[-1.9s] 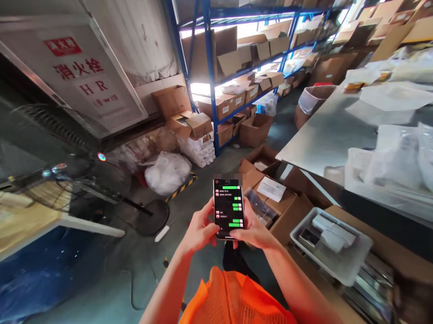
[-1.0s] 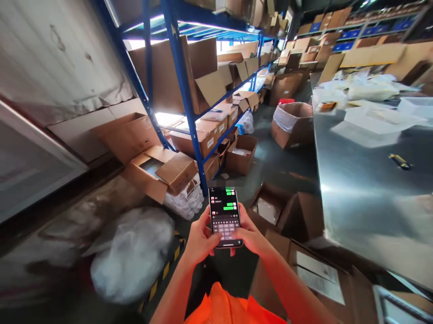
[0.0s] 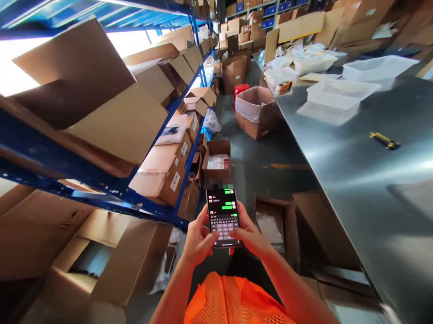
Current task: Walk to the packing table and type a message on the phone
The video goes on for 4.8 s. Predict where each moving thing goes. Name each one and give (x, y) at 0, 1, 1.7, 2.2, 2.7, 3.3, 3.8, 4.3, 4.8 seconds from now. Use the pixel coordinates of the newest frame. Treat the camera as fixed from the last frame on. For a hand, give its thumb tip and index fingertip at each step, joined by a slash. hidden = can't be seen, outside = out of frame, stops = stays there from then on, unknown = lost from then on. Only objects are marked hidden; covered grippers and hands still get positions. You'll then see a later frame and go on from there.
black smartphone: (224, 216) (249, 120) (269, 97) (283, 87) (277, 81) (252, 74) (244, 70) stops
left hand: (217, 232)/(208, 205) (242, 118)/(246, 117) (264, 100)/(265, 97) (279, 88)/(277, 86) (273, 81)/(272, 81) (251, 76)/(248, 74) (244, 72)/(241, 71) (242, 69)/(241, 69) (241, 68)/(240, 68)
right hand: (226, 233)/(221, 205) (247, 120)/(251, 121) (268, 96)/(269, 97) (284, 88)/(282, 88) (277, 79)/(277, 82) (253, 74)/(251, 76) (245, 69)/(243, 73) (244, 68)/(244, 70) (244, 67)/(244, 69)

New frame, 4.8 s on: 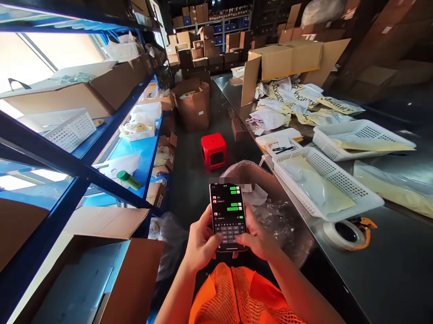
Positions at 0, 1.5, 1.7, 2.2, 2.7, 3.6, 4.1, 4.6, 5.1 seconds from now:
black smartphone: (228, 216) (230, 221) stops
left hand: (222, 232)/(215, 200) (221, 233)/(216, 204) (221, 232)/(218, 204) (218, 233)/(217, 204) (216, 231)/(216, 205) (222, 247)/(219, 208) (225, 246)/(219, 207) (223, 241)/(221, 208) (222, 233)/(219, 207)
right hand: (235, 238)/(228, 200) (235, 240)/(231, 204) (236, 236)/(233, 204) (239, 238)/(233, 204) (239, 238)/(234, 206) (240, 240)/(234, 205) (236, 251)/(231, 210) stops

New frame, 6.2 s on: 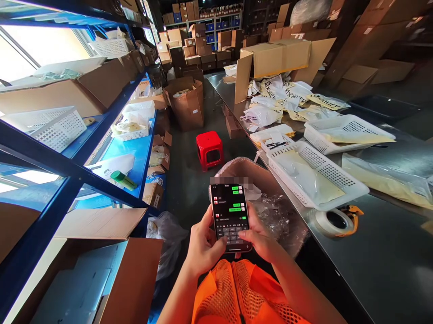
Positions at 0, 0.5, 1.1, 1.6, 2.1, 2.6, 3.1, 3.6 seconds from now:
black smartphone: (230, 217) (230, 217) (228, 214) (229, 215) (229, 213) (237, 207) (232, 210) (192, 183)
left hand: (223, 238)/(217, 202) (223, 235)/(218, 201) (218, 224)/(216, 200) (225, 238)/(217, 201) (222, 232)/(215, 199) (233, 224)/(223, 195) (233, 224)/(218, 200) (185, 187)/(180, 179)
right hand: (237, 231)/(233, 200) (234, 231)/(229, 201) (236, 233)/(230, 200) (238, 235)/(232, 200) (236, 229)/(228, 203) (249, 223)/(233, 189) (241, 217)/(226, 199) (196, 176)/(191, 177)

